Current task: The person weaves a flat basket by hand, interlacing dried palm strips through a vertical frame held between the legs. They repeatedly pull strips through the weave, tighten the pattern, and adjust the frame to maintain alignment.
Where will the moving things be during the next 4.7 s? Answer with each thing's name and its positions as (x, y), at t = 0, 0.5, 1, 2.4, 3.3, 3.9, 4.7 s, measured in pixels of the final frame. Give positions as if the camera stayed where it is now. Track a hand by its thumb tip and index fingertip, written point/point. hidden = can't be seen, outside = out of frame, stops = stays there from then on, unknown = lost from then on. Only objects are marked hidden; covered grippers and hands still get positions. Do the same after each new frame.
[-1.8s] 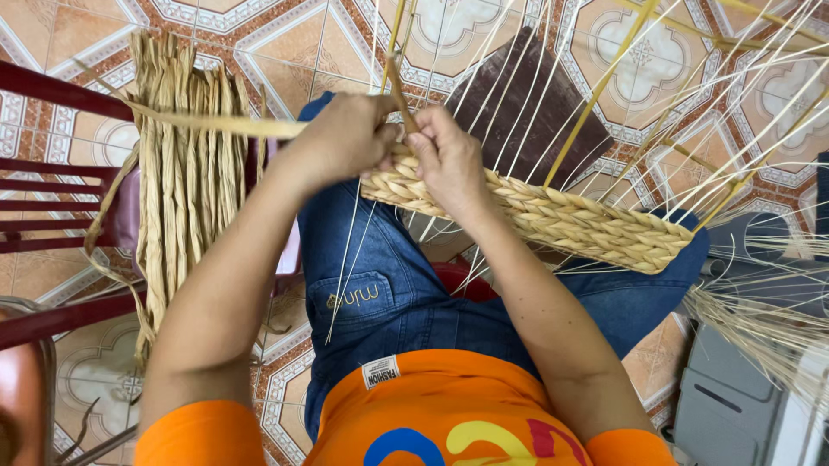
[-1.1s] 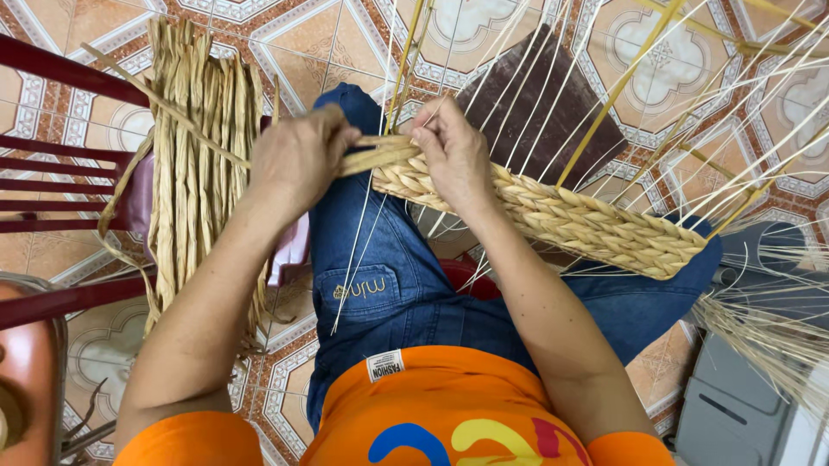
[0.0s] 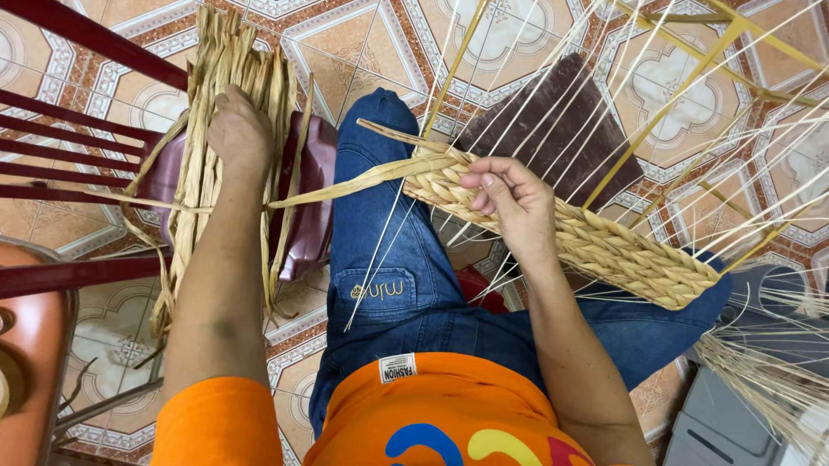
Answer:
wide dried palm strip: (278, 203) (278, 203) (278, 203) (344, 198) (311, 85) (342, 52) (527, 68)
dried palm strip with brown tip: hidden (177, 127) (131, 72) (263, 137) (266, 139) (263, 168) (267, 191)
left hand: (247, 109)/(241, 105) outside/(148, 16) (385, 116)/(380, 90) (431, 170)/(435, 140) (431, 134)/(421, 121) (417, 130)/(412, 104) (383, 121)/(383, 112)
right hand: (486, 175)/(475, 165) (487, 172)/(474, 163) (463, 141)/(466, 120) (454, 126)/(457, 134) (450, 131)/(454, 123) (444, 123)/(453, 123) (445, 116)/(437, 103)

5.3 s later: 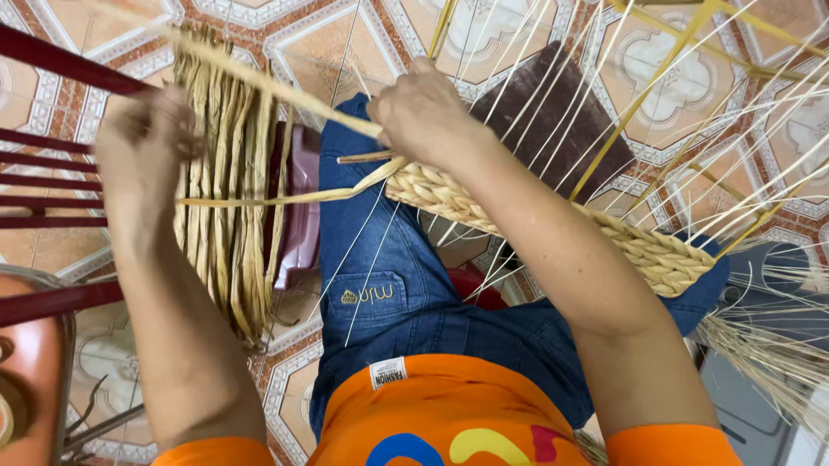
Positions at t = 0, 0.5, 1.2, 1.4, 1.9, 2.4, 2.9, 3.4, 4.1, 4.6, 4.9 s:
woven basket on yellow frame: (563, 227) (560, 223) (556, 229) (557, 229) (552, 227) (550, 226) (544, 223) (548, 234) (545, 232) (552, 227) (553, 226)
wide dried palm strip: (259, 80) (269, 56) (277, 68) (241, 89) (278, 79) (298, 72) (390, 111) (400, 124) (382, 115) (387, 110) (403, 118)
dried palm strip with brown tip: (253, 202) (228, 174) (216, 95) (263, 77) (304, 76) (380, 46) (577, 121) (572, 227) stops
left hand: (189, 108)/(212, 125) (384, 167)/(385, 150) (382, 132)/(377, 117) (393, 124)/(389, 124) (394, 143)/(406, 135) (400, 131)/(392, 131) (385, 135)/(380, 128) (370, 134)/(364, 125) (365, 136)/(360, 124) (361, 129)/(355, 109) (337, 133)/(318, 110)
right hand: (389, 137)/(395, 132) (380, 109)/(371, 101) (393, 119)/(386, 111) (395, 131)/(389, 129) (430, 132)/(450, 99) (425, 146)/(422, 116) (561, 235)/(568, 238) (703, 318)/(711, 308) (705, 217)/(715, 213) (793, 242)/(799, 234) outside

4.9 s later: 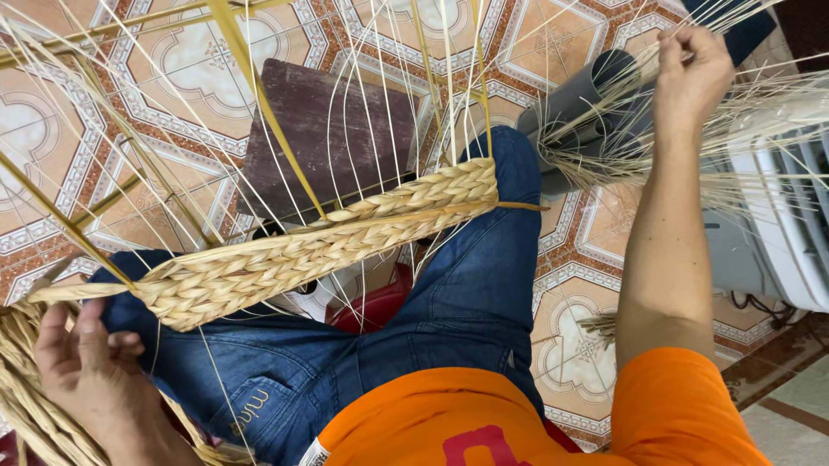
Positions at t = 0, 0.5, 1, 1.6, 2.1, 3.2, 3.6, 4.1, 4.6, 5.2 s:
thin white reed: hidden hidden hidden hidden hidden hidden hidden (550, 120) (557, 108) (439, 202)
left hand: (86, 317)/(58, 309) (78, 325)/(32, 322) (79, 323)/(27, 320) (80, 325)/(36, 319) (88, 324)/(59, 316) (88, 323)/(63, 318) (83, 325)/(62, 320) (87, 321)/(65, 316) (91, 323)/(70, 319) (379, 308)/(369, 267)
right hand: (666, 47)/(661, 40) (622, 78)/(623, 78) (598, 103)/(604, 101) (609, 87)/(607, 91) (561, 127)/(563, 111) (556, 114)/(550, 95) (548, 103)/(546, 95) (549, 106)/(548, 100) (561, 94)/(560, 85) (381, 345)/(363, 332)

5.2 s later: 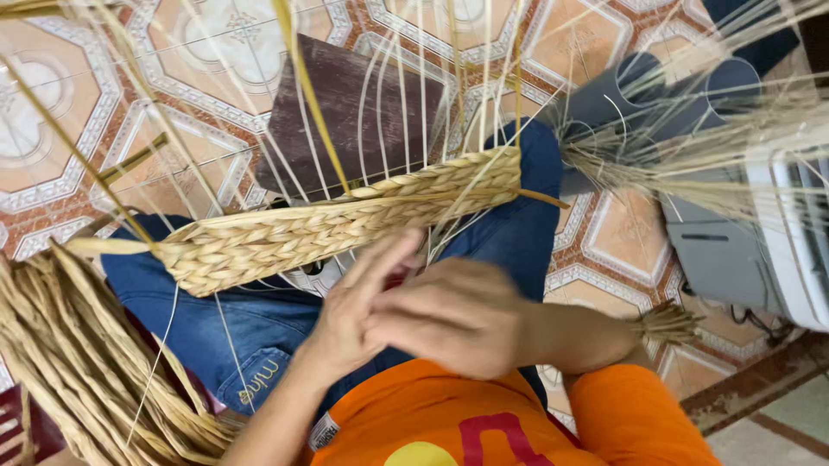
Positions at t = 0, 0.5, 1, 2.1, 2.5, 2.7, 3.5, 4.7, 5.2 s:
wide dried palm strip: (101, 246) (101, 246) (101, 246) (101, 246) (101, 246) (101, 246) (92, 233) (276, 74) (353, 134)
dried palm strip with brown tip: (382, 202) (382, 202) (382, 202) (382, 202) (382, 202) (382, 202) hidden (387, 183) (364, 190)
thin white reed: (473, 188) (353, 280) (301, 388) (188, 298) (136, 283) outside (164, 258) hidden hidden
left hand: (397, 291)/(392, 249) (177, 318)/(205, 281) (212, 293)/(235, 257) (40, 380)/(85, 355) (118, 364)/(138, 324) (198, 410)/(213, 389) (160, 254)/(160, 246) (162, 237)/(143, 234) (169, 220)/(162, 217)
right hand: (404, 324)/(389, 309) (419, 203)/(390, 200) (291, 309)/(280, 309) (269, 265)/(267, 269) (46, 194)/(61, 201) outside (128, 218)/(112, 218) (233, 194)/(229, 189) (261, 174)/(229, 159)

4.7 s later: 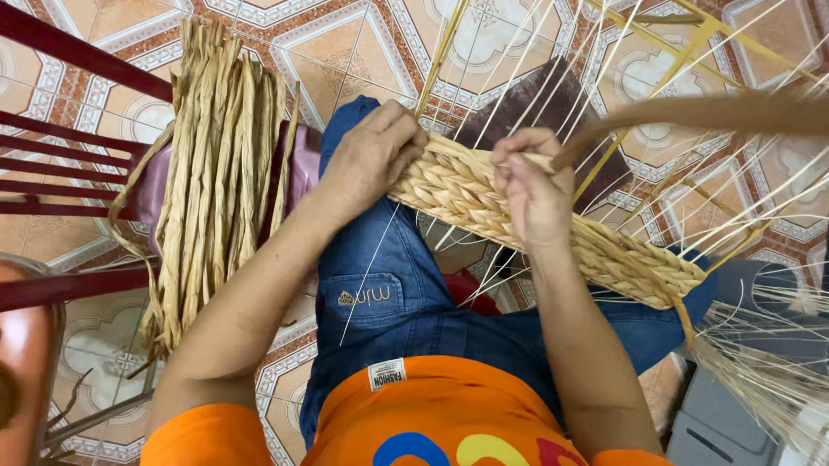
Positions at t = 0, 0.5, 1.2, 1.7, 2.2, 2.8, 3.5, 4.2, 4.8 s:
wide dried palm strip: (661, 113) (652, 187) (641, 174) (590, 243) (622, 239) (638, 237) (534, 280) (475, 220) (677, 152)
dried palm strip with brown tip: (583, 227) (551, 216) (595, 264) (505, 206) (454, 210) (638, 143) (640, 205) (622, 232) (640, 226)
left hand: (417, 149)/(414, 138) (430, 140)/(426, 134) (433, 136)/(434, 130) (440, 135)/(447, 138) (442, 153)/(446, 152) (451, 149)/(445, 144) (460, 161)/(462, 163) (465, 147)/(467, 134) (464, 148)/(464, 147)
right hand: (507, 160)/(509, 154) (548, 162)/(539, 136) (482, 156)/(479, 138) (514, 186)/(522, 182) (466, 218)/(478, 215) (484, 157)/(480, 130) (521, 189)/(532, 163) (486, 225)/(489, 207) (506, 128)/(500, 122)

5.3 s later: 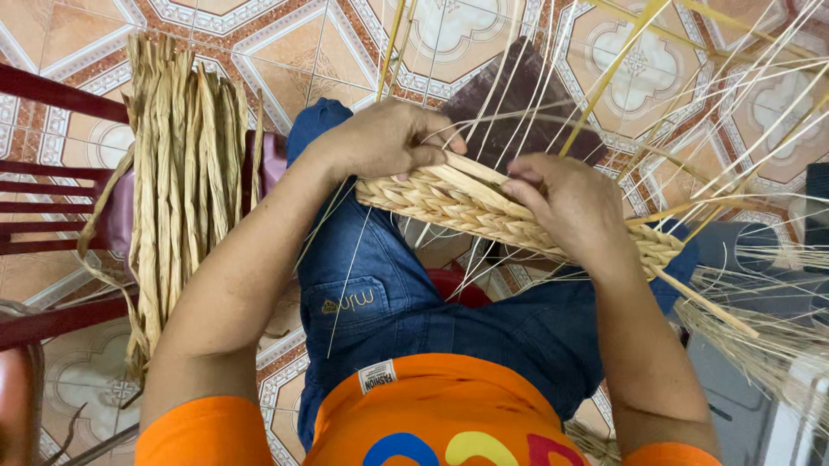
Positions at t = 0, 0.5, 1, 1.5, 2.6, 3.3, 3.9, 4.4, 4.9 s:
wide dried palm strip: (570, 214) (599, 238) (578, 194) (611, 215) (495, 244) (637, 118) (592, 249) (598, 242) (622, 297)
dried palm strip with brown tip: (505, 203) (483, 208) (632, 113) (559, 75) (570, 231) (520, 220) (541, 249) (530, 224) (566, 103)
left hand: (443, 157)/(449, 154) (444, 138)/(437, 124) (461, 154)/(448, 145) (448, 150)/(449, 152) (467, 152)/(468, 148) (470, 163)/(469, 159) (492, 164)/(496, 170) (487, 172)/(495, 157) (492, 169)/(484, 164)
right hand: (505, 186)/(513, 171) (483, 227)/(494, 211) (633, 196)/(629, 183) (529, 133)/(518, 132) (496, 255)/(497, 225) (512, 138)/(508, 127) (536, 213)/(544, 208) (528, 230)/(534, 219) (512, 161)/(515, 151)

